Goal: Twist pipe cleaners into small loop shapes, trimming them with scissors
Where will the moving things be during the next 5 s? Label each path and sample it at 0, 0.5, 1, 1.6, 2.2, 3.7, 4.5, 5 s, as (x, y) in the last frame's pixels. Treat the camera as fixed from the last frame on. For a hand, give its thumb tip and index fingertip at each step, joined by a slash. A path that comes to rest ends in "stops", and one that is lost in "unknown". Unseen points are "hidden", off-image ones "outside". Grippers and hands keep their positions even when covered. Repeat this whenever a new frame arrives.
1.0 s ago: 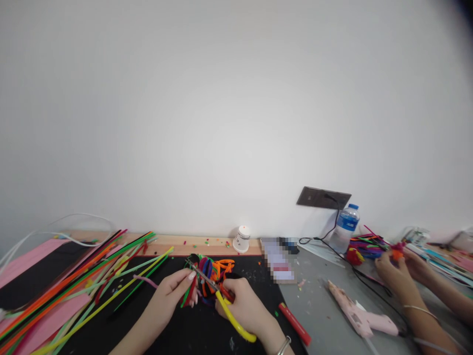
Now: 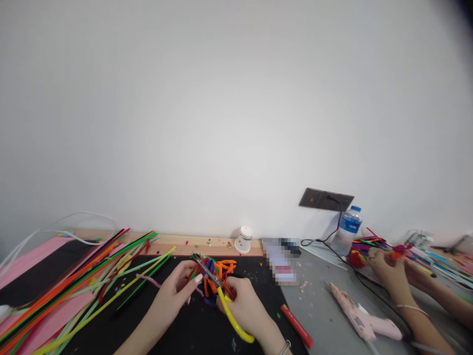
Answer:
scissors with red and yellow handles: (223, 296) (218, 299) (217, 299) (219, 302) (218, 299) (219, 296) (220, 294) (237, 273)
short red and green pipe cleaner pieces: (191, 276) (184, 283) (182, 284) (180, 300) (182, 295) (183, 287) (185, 286) (186, 282)
left hand: (202, 276)/(200, 271) (191, 279)/(193, 278) (195, 275)/(191, 293) (194, 282)/(188, 297) (195, 276)/(193, 288) (196, 277)/(195, 291) (197, 280)/(202, 282) (195, 279)/(199, 274)
right hand: (224, 302)/(229, 303) (222, 305)/(222, 307) (225, 305)/(226, 307) (224, 309)/(228, 311) (218, 309)/(225, 307) (225, 301)/(226, 301) (227, 297)/(227, 303) (241, 278)/(241, 278)

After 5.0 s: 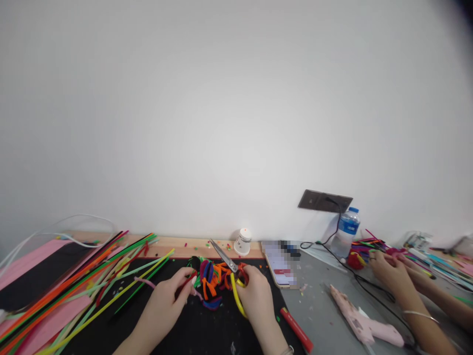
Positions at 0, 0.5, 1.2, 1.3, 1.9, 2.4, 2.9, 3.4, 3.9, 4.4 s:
scissors with red and yellow handles: (236, 275) (244, 277) stops
short red and green pipe cleaner pieces: (185, 285) (192, 282) (205, 291) (209, 295) (212, 294) (212, 297) stops
left hand: (194, 282)/(198, 277) (197, 280)/(197, 280) (203, 293)/(194, 294) (204, 302)/(195, 302) (211, 295)/(205, 309) (214, 297)/(204, 313) (213, 295)/(209, 312) (213, 292)/(207, 316) (212, 292)/(209, 312) (209, 295)/(200, 317)
right hand: (241, 281)/(241, 281) (249, 281)/(248, 274) (214, 288)/(210, 304) (217, 283)/(213, 300) (216, 285)/(219, 287) (217, 283)/(218, 303) (213, 291)/(213, 307) (213, 290)/(209, 310) (217, 286)/(216, 305) (219, 287)/(217, 302)

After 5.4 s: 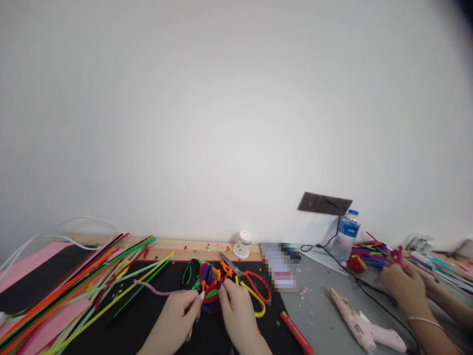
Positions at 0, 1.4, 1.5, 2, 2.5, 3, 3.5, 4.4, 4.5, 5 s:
long green and black pipe cleaner pair: (136, 294) (136, 294) (136, 294) (153, 274) (154, 275) (153, 274) (156, 275) (137, 248) (134, 246) (206, 288)
mauve pipe cleaner: (166, 293) (166, 293) (166, 293) (166, 293) (166, 293) (166, 293) (168, 294) (162, 304) (160, 304) (150, 306)
mint green pipe cleaner: (110, 285) (110, 285) (110, 285) (110, 285) (110, 285) (110, 285) (101, 294) (117, 288) stops
left hand: (205, 293)/(195, 318) (147, 273)/(156, 256) (145, 274)/(155, 257) (144, 271)/(154, 266) (149, 265)/(156, 253) (157, 274)/(158, 273) (156, 279)/(157, 282) (142, 255)/(138, 249) (139, 254)/(133, 245) (210, 292)/(207, 304)
right hand: (222, 286)/(224, 302) (229, 280)/(227, 293) (229, 281)/(226, 294) (228, 281)/(226, 297) (228, 281)/(225, 297) (228, 281)/(225, 300) (227, 282)/(225, 300) (222, 287)/(222, 303) (220, 289)/(220, 304) (211, 292)/(212, 297)

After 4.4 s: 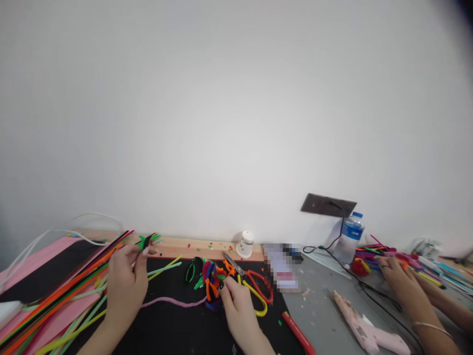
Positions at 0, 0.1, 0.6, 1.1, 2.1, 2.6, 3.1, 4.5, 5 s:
long green and black pipe cleaner pair: (144, 245) (141, 243) (209, 286) (204, 291) (213, 301) stops
mauve pipe cleaner: (167, 300) (164, 300) (156, 301) stops
left hand: (148, 252)/(144, 246) (145, 251)/(139, 242) (212, 290)/(210, 301) (211, 291)/(201, 310) (220, 301)/(217, 328) (218, 300)/(215, 327) (217, 306)/(208, 331) stops
right hand: (224, 285)/(225, 301) (222, 287)/(223, 302) (214, 290)/(215, 295) (229, 276)/(231, 284) (216, 287)/(215, 305) (222, 293)/(224, 308) (221, 300)/(224, 311) (215, 297)/(222, 307) (217, 298)/(223, 306)

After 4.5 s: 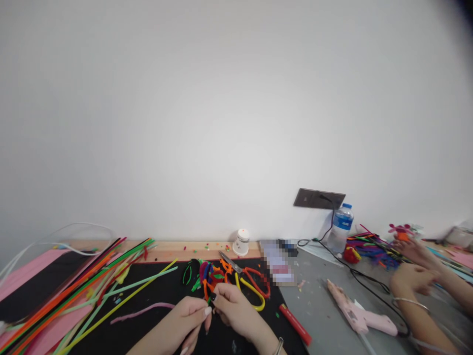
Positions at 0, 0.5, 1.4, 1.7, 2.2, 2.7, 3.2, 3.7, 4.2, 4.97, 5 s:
long green and black pipe cleaner pair: (210, 304) (210, 302) (210, 304) (210, 301) (210, 299) (210, 300) (206, 304) (200, 315) stops
left hand: (214, 305)/(208, 329) (213, 305)/(208, 329) (214, 308)/(209, 332) (214, 303)/(210, 325) (215, 302)/(210, 323) (217, 302)/(213, 323) (211, 289)/(209, 311) (203, 278)/(200, 298) (212, 289)/(211, 291) (212, 287)/(208, 294) (211, 287)/(208, 294)
right hand: (212, 297)/(220, 306) (214, 297)/(221, 304) (210, 299)/(220, 305) (213, 288)/(218, 302) (219, 282)/(223, 288) (219, 280)/(213, 293) (220, 280)/(218, 294) (205, 305)/(208, 296) (197, 312)/(209, 311) (202, 307)/(208, 311) (202, 307)/(208, 311)

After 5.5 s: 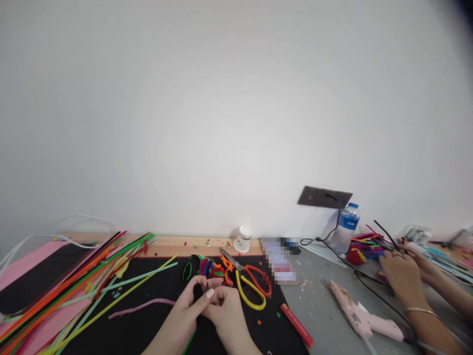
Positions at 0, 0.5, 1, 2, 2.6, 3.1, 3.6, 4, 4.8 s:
long green and black pipe cleaner pair: (197, 315) (198, 316) (200, 308) (205, 305) (205, 302) stops
left hand: (214, 288)/(210, 289) (207, 284)/(209, 281) (211, 286)/(204, 261) (217, 308)/(206, 274) (199, 312)/(199, 320) (213, 301)/(202, 310) (213, 304)/(204, 312) (215, 297)/(201, 318) (209, 302)/(206, 316)
right hand: (199, 304)/(216, 312) (196, 307)/(203, 310) (218, 280)/(218, 282) (203, 302)/(209, 304) (230, 270)/(223, 284) (217, 280)/(219, 286) (217, 292)/(218, 298) (216, 296)/(213, 303) (218, 298)/(213, 303)

